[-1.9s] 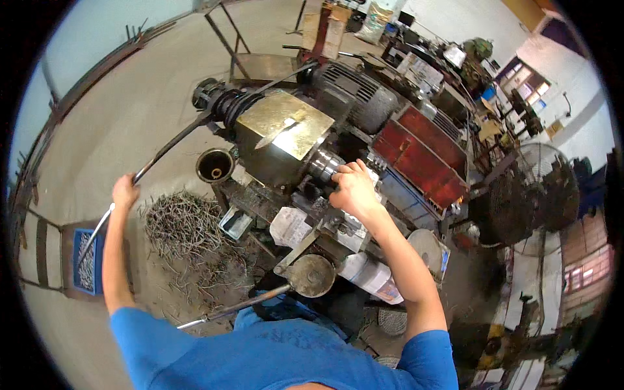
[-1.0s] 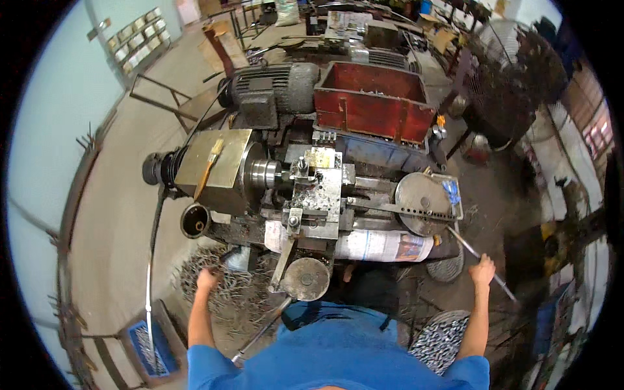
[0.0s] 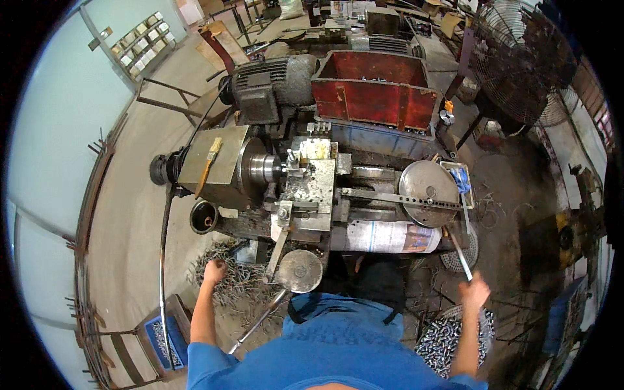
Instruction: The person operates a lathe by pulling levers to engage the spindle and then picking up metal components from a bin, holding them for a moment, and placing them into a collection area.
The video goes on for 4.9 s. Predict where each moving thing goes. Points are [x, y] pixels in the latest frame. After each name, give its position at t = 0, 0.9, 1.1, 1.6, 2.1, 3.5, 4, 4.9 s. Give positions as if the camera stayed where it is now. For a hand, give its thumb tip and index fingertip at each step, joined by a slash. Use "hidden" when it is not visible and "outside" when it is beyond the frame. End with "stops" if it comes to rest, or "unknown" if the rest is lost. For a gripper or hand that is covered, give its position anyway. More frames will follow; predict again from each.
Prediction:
long bent clamping lever: [164, 259] [164, 259] [164, 259] [168, 253] [180, 257] [168, 238] [169, 236] [175, 273]
straight steel feed lever: [464, 265] [494, 256] stops
small black switch handle: [220, 259] [239, 250] hidden hidden hidden hidden hidden hidden
small metal fitting: [284, 170] [284, 170] [284, 170] [278, 165] [295, 143] hidden hidden hidden
small metal fitting: hidden hidden hidden hidden hidden hidden [446, 318] [315, 241]
left hand: [226, 264]/[224, 263] [246, 258]/[238, 254] [211, 253]/[207, 246] [173, 259]/[172, 269] [191, 263]/[187, 264] [177, 250]/[179, 250] [178, 249]/[181, 250] [315, 240]/[321, 242]
right hand: [466, 283]/[476, 275] [392, 210]/[388, 188] [304, 184]/[296, 170] [286, 180]/[286, 172] [298, 158]/[301, 149] [447, 319]/[451, 315] [447, 316]/[452, 318] [333, 268]/[319, 248]

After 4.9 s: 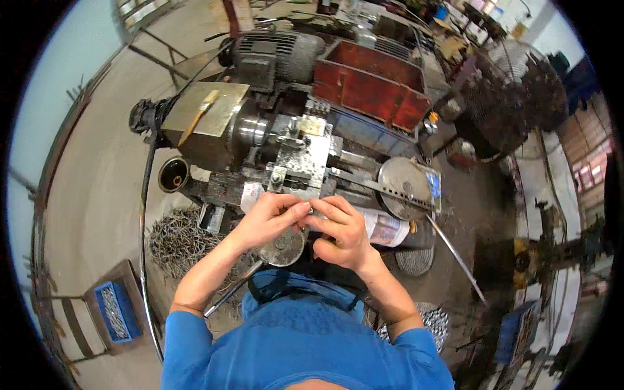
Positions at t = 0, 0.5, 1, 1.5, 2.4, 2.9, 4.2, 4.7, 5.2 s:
long bent clamping lever: [142, 234] [142, 234] [143, 234] [137, 217] [123, 222] [123, 222] [123, 222] [123, 222] [134, 216]
straight steel feed lever: [456, 256] [456, 256] hidden hidden hidden [445, 265] [460, 257] stops
small black switch handle: hidden hidden hidden hidden [201, 211] [187, 237] [205, 218] [196, 214] hidden
small metal fitting: [311, 209] [278, 188] [275, 132] [276, 137] [273, 133] [273, 133] [273, 133] [273, 133] [263, 133]
left hand: [308, 208]/[309, 213] [256, 184]/[256, 188] [139, 249]/[137, 245] [136, 249]/[130, 244] [203, 226]/[202, 216] [188, 243]/[186, 239] [215, 217]/[205, 224] [201, 221]/[194, 216] [141, 217]/[133, 225]
right hand: [320, 240]/[310, 218] [300, 207]/[286, 191] [285, 150]/[283, 144] [282, 146]/[285, 140] [409, 197]/[407, 182] [441, 271]/[447, 267] [430, 255]/[439, 241] [336, 173]/[332, 148] [270, 151]/[270, 147]

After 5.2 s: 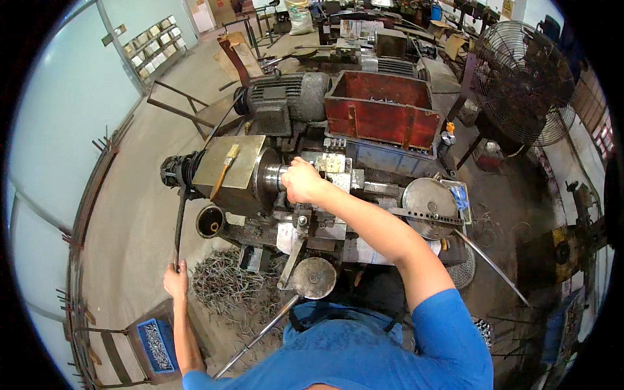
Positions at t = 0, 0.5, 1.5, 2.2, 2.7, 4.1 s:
long bent clamping lever: [176, 261] [187, 257] [174, 241] [188, 263] stops
small metal fitting: [287, 178] [318, 145] hidden hidden hidden hidden
small metal fitting: hidden hidden [449, 334] [452, 299] [328, 244] [305, 177]
left hand: [183, 262]/[176, 269] [195, 261]/[189, 264] [182, 251]/[183, 255] [206, 251]/[208, 242] [311, 242]/[325, 255] [192, 284]/[186, 281]
right hand: [296, 194]/[296, 190] [322, 173]/[327, 167] [445, 339]/[448, 337] [452, 310]/[452, 299] [345, 275]/[327, 255] [304, 193]/[307, 187]

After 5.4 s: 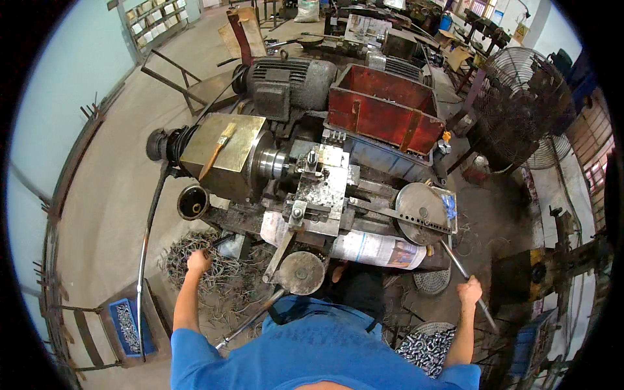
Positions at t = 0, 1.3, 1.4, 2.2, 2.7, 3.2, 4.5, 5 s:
long bent clamping lever: [144, 249] [144, 249] [144, 249] [142, 242] [163, 243] [161, 232] [161, 265] [161, 265]
small black switch handle: [207, 253] [221, 244] [230, 248] hidden hidden hidden hidden hidden
small metal fitting: [291, 167] [291, 167] [291, 167] [277, 165] [296, 164] hidden hidden hidden
small metal fitting: hidden hidden hidden hidden hidden hidden [424, 285] [332, 231]
left hand: [212, 258]/[207, 253] [230, 244]/[218, 246] [236, 246]/[227, 252] [145, 248]/[144, 253] [171, 251]/[167, 250] [168, 243]/[169, 246] [194, 236]/[192, 220] [326, 236]/[337, 252]
right hand: [464, 286]/[469, 283] [454, 274]/[462, 260] [443, 276]/[451, 263] [286, 188]/[286, 180] [302, 175]/[305, 167] [408, 190]/[408, 166] [437, 297]/[432, 287] [346, 269]/[335, 250]

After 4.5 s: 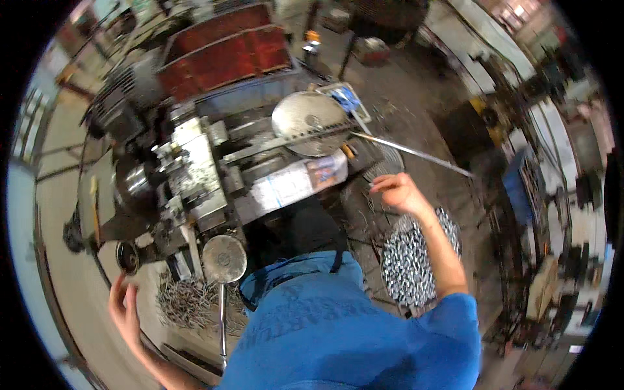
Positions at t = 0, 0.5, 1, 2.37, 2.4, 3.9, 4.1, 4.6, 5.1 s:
long bent clamping lever: [115, 294] [115, 294] [115, 294] [117, 325] [116, 324] [123, 321] stops
straight steel feed lever: [413, 152] [413, 152] [413, 152] hidden hidden [376, 202] [373, 198] [417, 162] [423, 163]
small black switch handle: hidden hidden hidden hidden hidden [177, 296] [175, 291] [173, 263] [176, 268]
small metal fitting: [375, 187] [232, 203] [228, 212] [182, 151] [181, 152] [172, 163] stops
left hand: [130, 287]/[122, 274] [206, 216]/[230, 222] [204, 226]/[211, 240] [124, 336]/[121, 333] [124, 336]/[120, 333] [182, 299]/[182, 298] [181, 294]/[181, 294] [182, 259]/[175, 266] [186, 270]/[176, 270]
right hand: [385, 199]/[374, 190] [245, 235]/[220, 224] [230, 237]/[211, 236] [176, 175]/[175, 168] [176, 176]/[175, 169] [382, 230]/[390, 223] [380, 228]/[389, 219] [398, 157]/[399, 136] [242, 155]/[225, 136]

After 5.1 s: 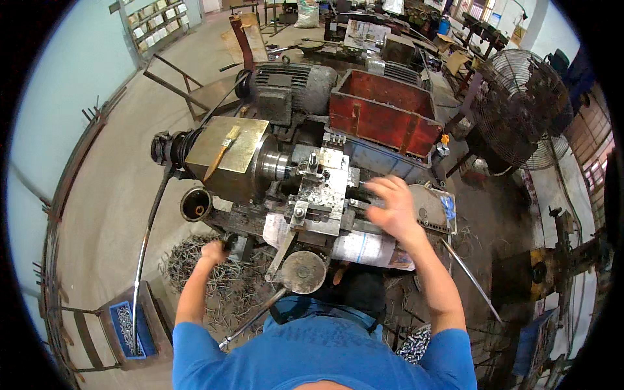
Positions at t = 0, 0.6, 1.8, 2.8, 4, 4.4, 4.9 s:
long bent clamping lever: [144, 244] [160, 236] [164, 229] [170, 190] hidden [177, 242] [161, 238]
small metal fitting: hidden hidden hidden hidden [313, 242] [314, 257] [298, 165]
left hand: [231, 253]/[220, 247] [173, 243]/[157, 239] [172, 235]/[170, 235] [172, 232]/[168, 231] [305, 232]/[298, 240] [312, 259]/[308, 260] [165, 239]/[160, 228]
right hand: [373, 208]/[370, 186] [291, 183]/[291, 179] [451, 268]/[455, 256] [413, 332]/[416, 332] [314, 274]/[321, 267] [323, 283]/[318, 270] [305, 182]/[306, 176]

